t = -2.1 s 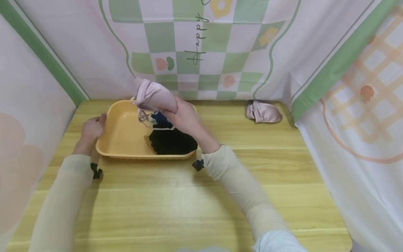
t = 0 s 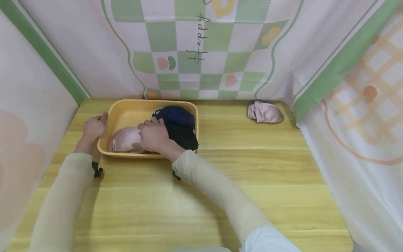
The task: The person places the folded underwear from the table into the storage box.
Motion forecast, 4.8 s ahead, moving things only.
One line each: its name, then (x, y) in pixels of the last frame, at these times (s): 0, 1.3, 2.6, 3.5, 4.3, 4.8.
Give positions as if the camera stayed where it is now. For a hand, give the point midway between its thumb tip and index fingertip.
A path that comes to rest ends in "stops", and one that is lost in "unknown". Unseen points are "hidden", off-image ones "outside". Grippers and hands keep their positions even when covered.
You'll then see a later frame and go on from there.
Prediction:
right hand: (144, 137) (159, 126) (185, 118) (202, 112) (213, 110) (221, 109)

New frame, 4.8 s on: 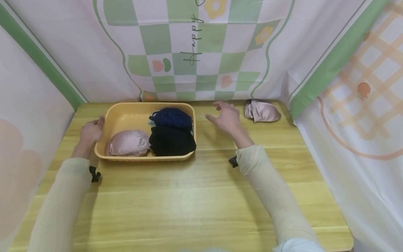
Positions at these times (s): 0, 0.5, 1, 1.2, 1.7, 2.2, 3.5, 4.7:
right hand: (218, 109) (227, 109) (234, 108) (238, 107) (245, 108) (253, 107) (271, 107) (270, 109)

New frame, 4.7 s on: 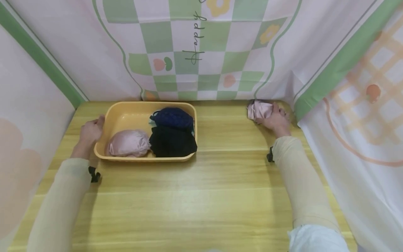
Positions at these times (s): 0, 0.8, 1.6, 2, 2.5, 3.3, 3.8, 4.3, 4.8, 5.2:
folded pink satin bra: (264, 111) (259, 112) (254, 109) (247, 108) (240, 105) (227, 102) (218, 100) (210, 101) (199, 101) (191, 101)
right hand: (274, 110) (272, 116) (265, 117) (258, 115) (251, 113) (238, 110) (231, 109) (223, 108) (212, 108) (206, 108)

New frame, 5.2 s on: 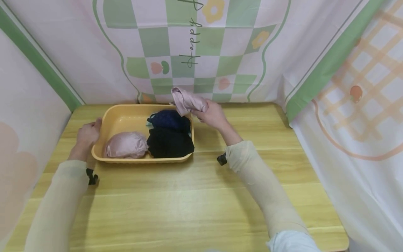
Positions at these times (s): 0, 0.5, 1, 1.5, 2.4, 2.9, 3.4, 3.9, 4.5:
folded pink satin bra: (188, 102) (182, 104) (173, 105) (165, 107) (150, 106) (139, 107) (130, 109) (124, 110) (131, 122)
right hand: (202, 109) (197, 111) (188, 111) (181, 113) (166, 111) (157, 113) (149, 112) (144, 113) (143, 116)

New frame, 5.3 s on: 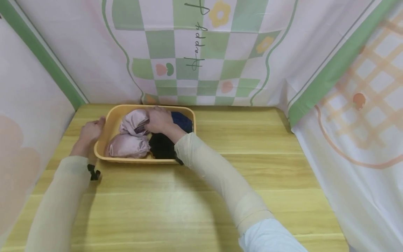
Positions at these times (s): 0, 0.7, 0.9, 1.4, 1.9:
left hand: (110, 119) (109, 118) (110, 117) (113, 114) (126, 115)
right hand: (153, 118) (159, 120) (160, 121) (163, 122) (170, 124)

